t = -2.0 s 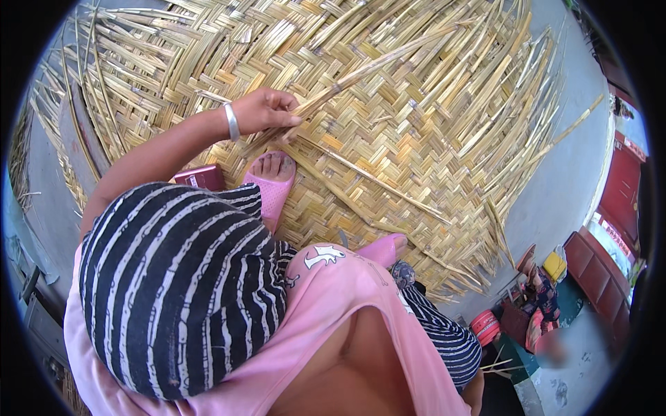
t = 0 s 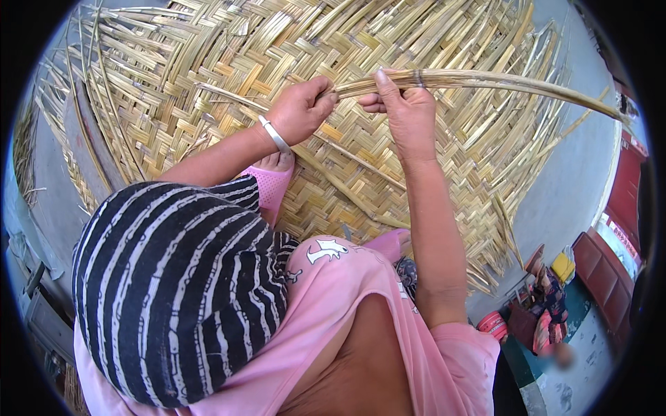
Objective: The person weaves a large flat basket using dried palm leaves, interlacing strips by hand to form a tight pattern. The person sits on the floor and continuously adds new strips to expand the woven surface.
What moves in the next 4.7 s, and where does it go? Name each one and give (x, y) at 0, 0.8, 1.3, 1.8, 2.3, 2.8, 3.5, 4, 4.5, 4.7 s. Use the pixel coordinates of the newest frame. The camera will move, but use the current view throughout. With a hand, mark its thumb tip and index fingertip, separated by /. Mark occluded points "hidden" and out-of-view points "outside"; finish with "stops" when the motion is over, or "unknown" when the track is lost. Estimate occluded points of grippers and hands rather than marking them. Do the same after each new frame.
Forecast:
flat dried palm strip with dark joint: (473, 79) (435, 37) (434, 3) outside outside outside outside outside outside outside
left hand: (339, 96)/(333, 101) (337, 103)/(332, 109) (298, 22)/(286, 21) outside outside outside (281, 3)/outside (281, 2)/outside (286, 3)/outside (277, 6)/(278, 3)
right hand: (385, 72)/(375, 74) (346, 81)/(346, 83) (343, 20)/(340, 22) outside outside outside outside outside outside outside

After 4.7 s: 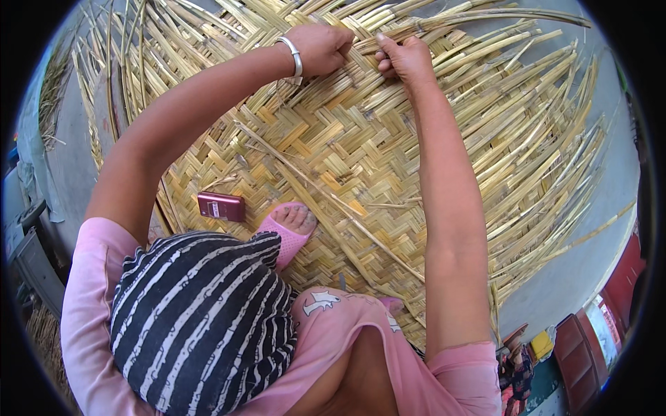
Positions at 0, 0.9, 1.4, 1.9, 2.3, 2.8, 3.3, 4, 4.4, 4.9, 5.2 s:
flat dried palm strip with dark joint: (468, 16) (482, 31) (462, 14) (434, 13) (434, 13) (444, 8) (442, 12) stops
left hand: (337, 54)/(339, 50) (347, 59)/(358, 52) (361, 61)/(359, 49) (338, 61)/(331, 50) (342, 55)/(335, 47) (364, 43)/(367, 33) (361, 40)/(356, 33) (370, 40)/(351, 30) (376, 41)/(353, 30) (366, 46)/(355, 36) (361, 92)/(363, 55)
right hand: (377, 39)/(383, 50) (378, 38)/(379, 52) (372, 38)/(375, 47) (381, 25)/(383, 37) (376, 29)/(379, 41) (377, 34)/(376, 42) (374, 30)/(375, 37) (386, 24)/(388, 30) (412, 26)/(412, 27) (386, 80)/(395, 89) (393, 82)/(397, 87)

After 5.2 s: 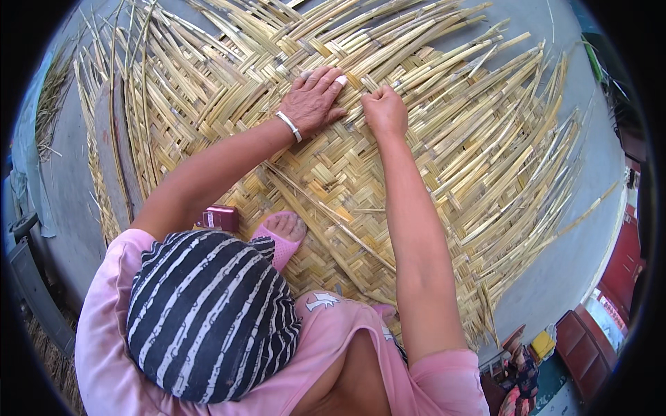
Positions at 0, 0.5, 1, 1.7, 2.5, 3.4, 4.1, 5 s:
long olive-tan dried palm strip: hidden hidden hidden hidden hidden (125, 57) (135, 27) hidden
left hand: (342, 108)/(343, 75) (345, 110)/(354, 89) (355, 98)/(350, 64) (172, 152)/(154, 139) (145, 171)/(147, 177) (157, 63)/(160, 59) (155, 33)/(158, 34) unknown
right hand: (370, 98)/(374, 103) (359, 94)/(374, 103) (361, 126)/(367, 123) (328, 215)/(330, 204) (332, 211)/(340, 202) (341, 214)/(346, 220) (342, 206)/(349, 219) outside

